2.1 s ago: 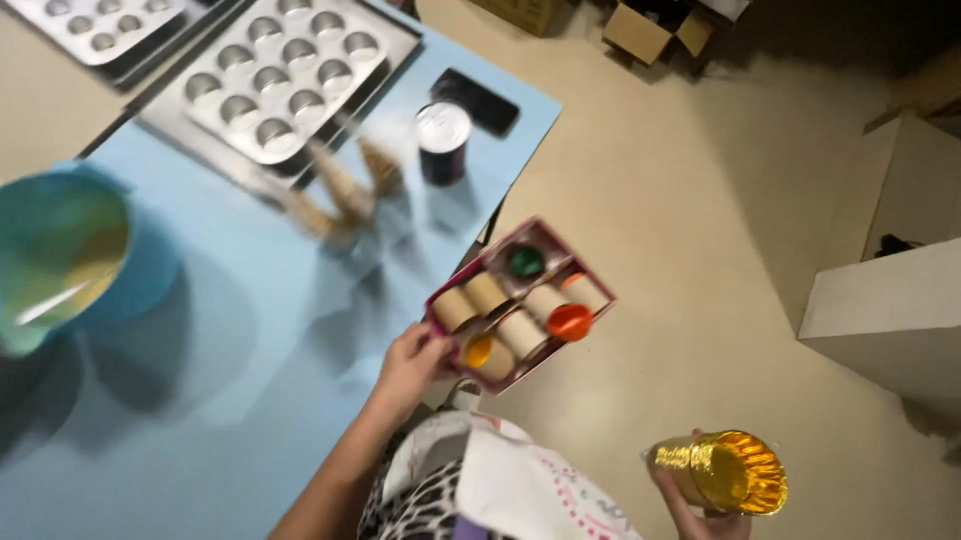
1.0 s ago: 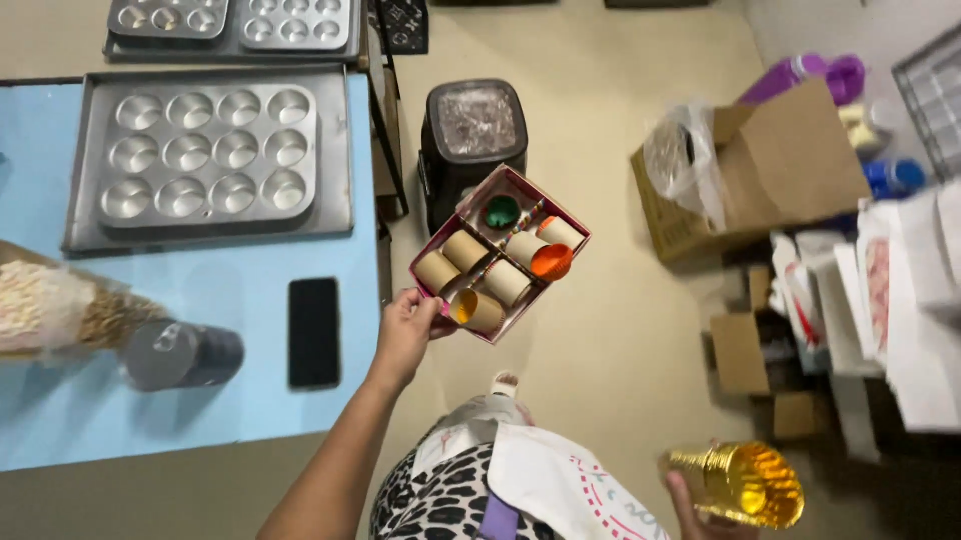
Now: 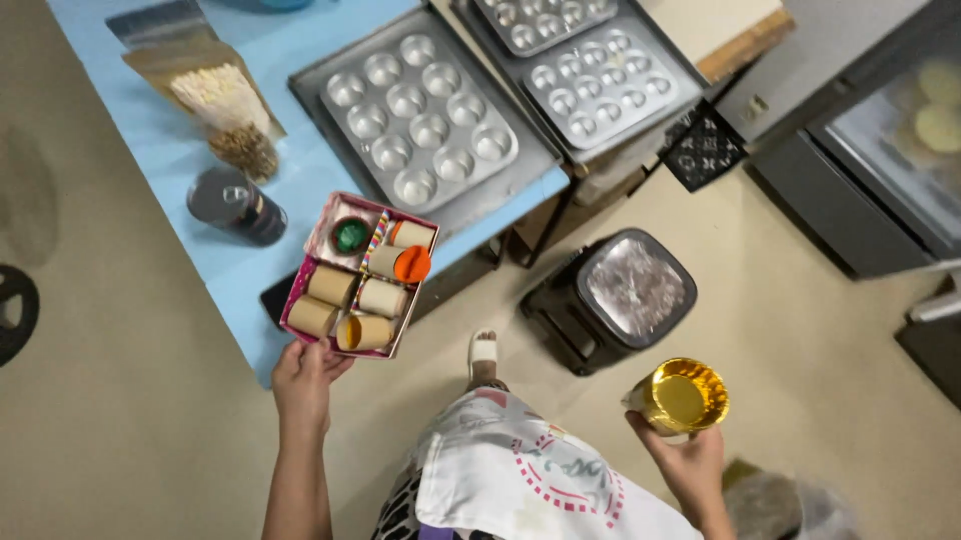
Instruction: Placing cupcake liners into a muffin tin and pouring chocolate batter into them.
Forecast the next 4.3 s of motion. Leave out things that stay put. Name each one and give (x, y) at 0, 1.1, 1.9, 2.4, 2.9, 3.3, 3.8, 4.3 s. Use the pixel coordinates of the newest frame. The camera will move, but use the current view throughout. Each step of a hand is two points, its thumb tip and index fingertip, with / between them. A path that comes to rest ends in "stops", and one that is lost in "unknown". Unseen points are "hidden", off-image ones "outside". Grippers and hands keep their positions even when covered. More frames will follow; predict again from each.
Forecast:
pink box of paper cupcake liners: (360, 274) (370, 143) outside outside stops
stack of gold foil liners: (679, 397) (583, 160) (660, 80) (623, 30) outside outside outside outside
left hand: (318, 342)/(324, 347) (337, 201)/(342, 203) outside outside (420, 195)/(403, 188) (409, 224)/(398, 217) (407, 145)/(396, 135) (561, 7)/outside
right hand: (631, 419)/(655, 400) (555, 194)/(583, 161) (636, 114)/(647, 104) (602, 66)/(605, 55) outside outside outside outside

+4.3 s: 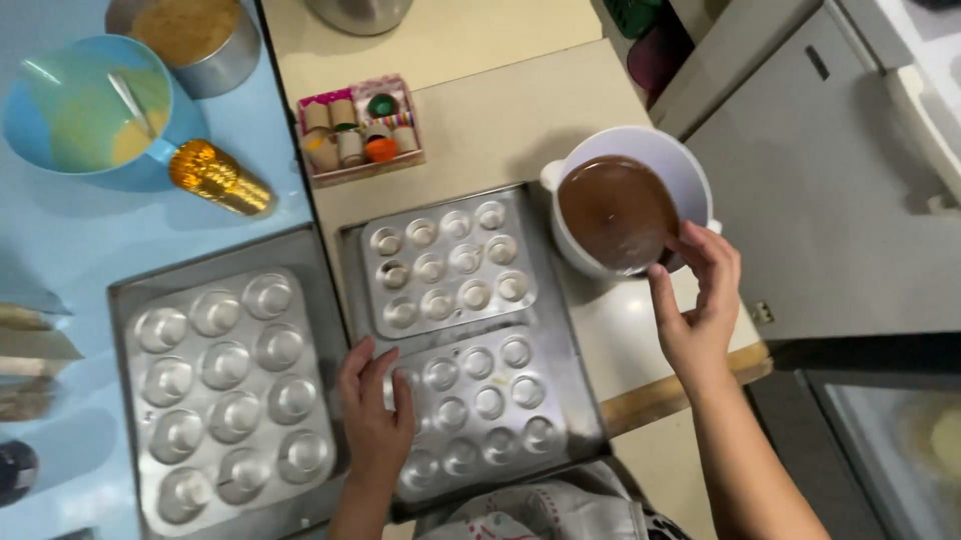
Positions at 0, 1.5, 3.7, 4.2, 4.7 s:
pale pink cloth: hidden outside (703, 129) (622, 275) (515, 469)
left hand: (396, 378)/(392, 355) (653, 199)/(603, 176) (675, 243)/(631, 213) (424, 419)/(385, 396) outside/(119, 539)
right hand: (658, 274)/(688, 236) (542, 50)/(547, 35) (694, 113)/(701, 115) unknown

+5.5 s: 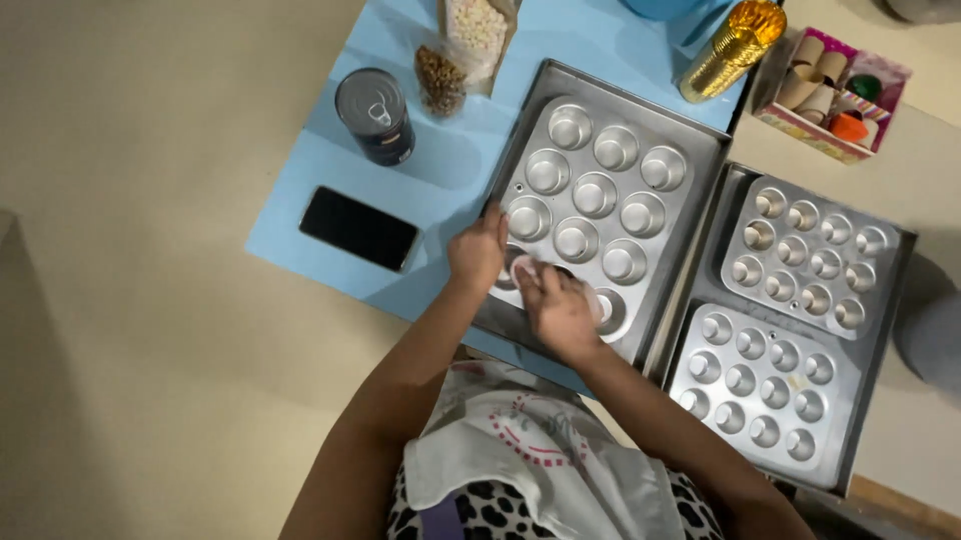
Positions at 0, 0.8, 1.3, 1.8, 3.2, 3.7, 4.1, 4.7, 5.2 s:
pale pink cloth: (529, 273) (577, 211) (570, 206) (611, 144) (599, 206) (536, 221) (564, 279) (551, 286) (607, 318)
right hand: (533, 288)/(524, 264) (573, 233)/(565, 204) (564, 224)/(560, 203) (598, 158)/(606, 137) (549, 195)/(553, 195) (540, 240)/(531, 245) (512, 294)/(513, 287) (534, 290)/(535, 284) (553, 306)/(551, 294)

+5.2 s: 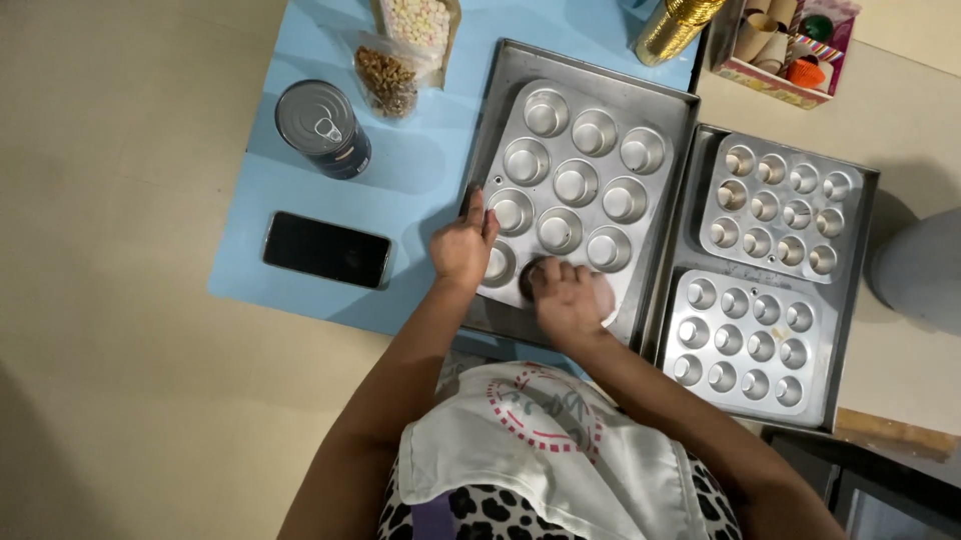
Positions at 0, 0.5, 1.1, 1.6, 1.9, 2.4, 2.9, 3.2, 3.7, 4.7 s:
pale pink cloth: (596, 294) (561, 226) (565, 227) (577, 185) (577, 182) (602, 139) (641, 156) (626, 198) (575, 184) (585, 301)
right hand: (541, 290)/(537, 277) (563, 243)/(548, 227) (550, 244)/(550, 247) (562, 210)/(555, 190) (562, 205)/(560, 200) (576, 158)/(579, 153) (644, 172)/(627, 169) (624, 212)/(617, 200) (557, 202)/(554, 187) (574, 312)/(568, 306)

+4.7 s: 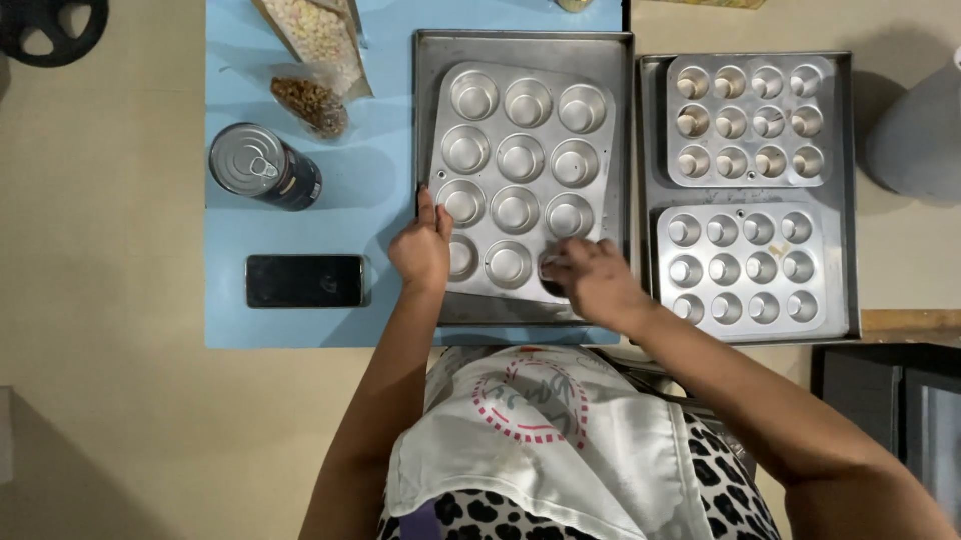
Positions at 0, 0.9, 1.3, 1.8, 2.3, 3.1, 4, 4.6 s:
stack of gold foil liners: (574, 4) (574, 4) (574, 4) (574, 4) (574, 4) (574, 4) (574, 4) (550, 128)
pale pink cloth: (559, 268) (581, 256) (604, 254) (572, 163) (598, 196) (408, 276) (371, 150) (371, 150)
left hand: (439, 208)/(424, 191) (442, 208)/(425, 188) (441, 209)/(423, 187) (439, 211)/(422, 191) (438, 210)/(421, 190) (432, 281)/(404, 234) (407, 221)/(395, 193) (536, 148)/(515, 76)
right hand: (550, 283)/(544, 279) (584, 261)/(581, 258) (600, 252)/(601, 250) (580, 188)/(579, 177) (600, 214)/(584, 193) (473, 289)/(459, 255) (565, 2)/outside (547, 175)/(571, 97)

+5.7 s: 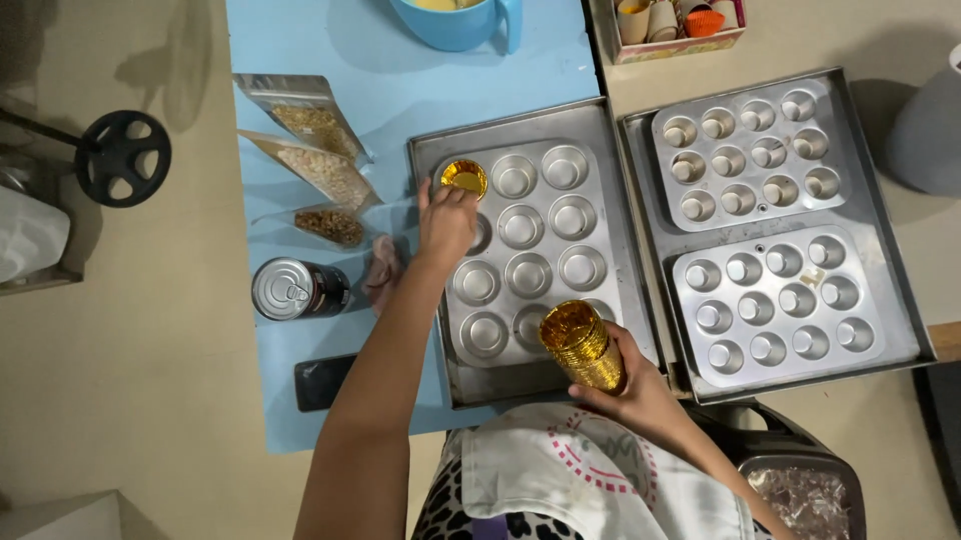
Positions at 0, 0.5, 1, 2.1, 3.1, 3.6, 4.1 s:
stack of gold foil liners: (581, 345) (573, 348) (566, 332) (567, 332) (560, 338) (552, 339) (550, 343)
left hand: (475, 204)/(475, 201) (478, 201)/(474, 193) (497, 234)/(495, 209) (483, 253)/(477, 250) (485, 305)/(483, 299) (496, 308)/(490, 293) (535, 361)/(532, 353)
right hand: (567, 394)/(591, 323) (555, 401)/(579, 327) (546, 378)/(569, 309) (542, 376)/(567, 308) (535, 390)/(559, 321) (526, 386)/(554, 317) (538, 384)/(551, 315)

